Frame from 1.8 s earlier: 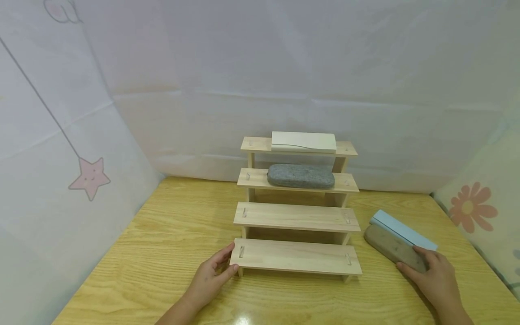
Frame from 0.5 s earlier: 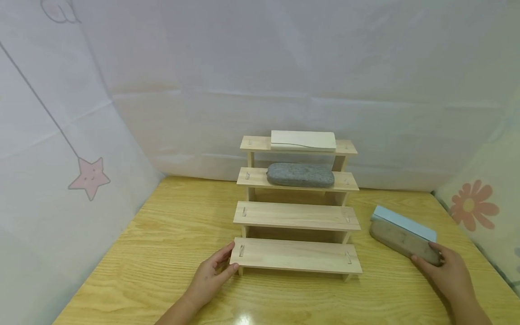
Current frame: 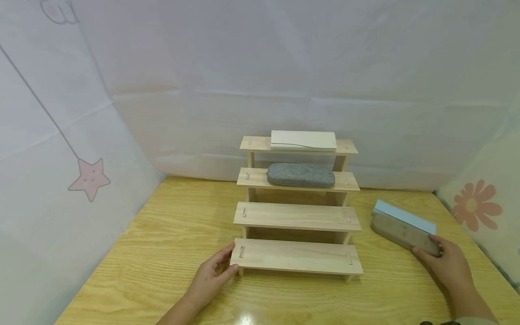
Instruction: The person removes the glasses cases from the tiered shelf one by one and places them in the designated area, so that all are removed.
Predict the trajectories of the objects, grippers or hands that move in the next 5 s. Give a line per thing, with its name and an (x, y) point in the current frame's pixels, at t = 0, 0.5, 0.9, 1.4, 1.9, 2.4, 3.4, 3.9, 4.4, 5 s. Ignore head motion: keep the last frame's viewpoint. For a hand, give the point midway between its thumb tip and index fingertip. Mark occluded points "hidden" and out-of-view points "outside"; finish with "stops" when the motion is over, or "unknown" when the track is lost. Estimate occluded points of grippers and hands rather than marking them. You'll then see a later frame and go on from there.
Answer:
brown felt glasses case: (405, 235) (403, 226) (404, 223) (405, 222) (407, 222) (416, 226) stops
light blue glasses case: (405, 217) (403, 210) stops
right hand: (416, 240) (414, 232) (415, 228) (419, 226) (422, 225) (418, 219) (394, 191) (378, 180) (362, 174) (336, 172)

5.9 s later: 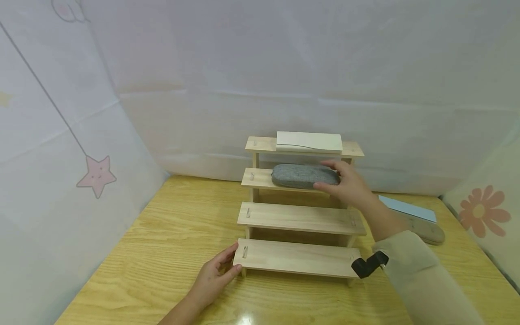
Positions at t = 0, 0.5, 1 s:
right hand: (311, 174) (302, 174) (299, 176)

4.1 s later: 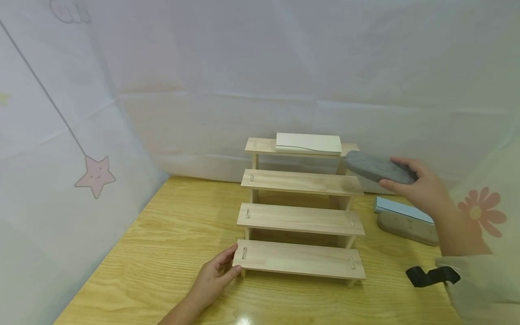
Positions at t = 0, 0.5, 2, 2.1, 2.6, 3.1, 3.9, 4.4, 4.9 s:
gray felt glasses case: (380, 169) (401, 173) (426, 206) (425, 208) (420, 220) (415, 227) (409, 238) (407, 245) (406, 245)
right hand: (379, 168) (401, 172) (426, 206) (425, 208) (420, 220) (416, 229) (410, 241) (406, 245) unknown

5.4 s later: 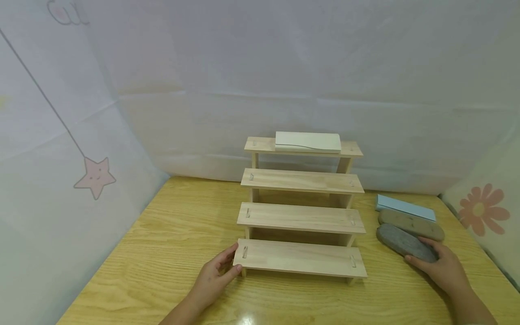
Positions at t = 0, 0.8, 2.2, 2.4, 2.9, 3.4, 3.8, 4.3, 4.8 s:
gray felt glasses case: (407, 244) (412, 242) (421, 237) (420, 237) stops
right hand: (408, 246) (420, 244) (433, 240) (433, 240) (432, 230) (425, 212) (414, 198) (402, 179) (388, 163)

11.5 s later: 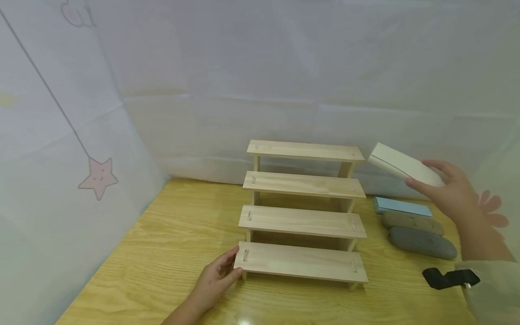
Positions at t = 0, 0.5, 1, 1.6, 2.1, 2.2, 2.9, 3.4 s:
white glasses case: (406, 167) (415, 178) (424, 191) (431, 209) (429, 226) (428, 229) (425, 247) (422, 258)
right hand: (408, 168) (421, 179) (431, 191) (435, 212) (433, 231) (432, 233) (429, 252) (426, 264)

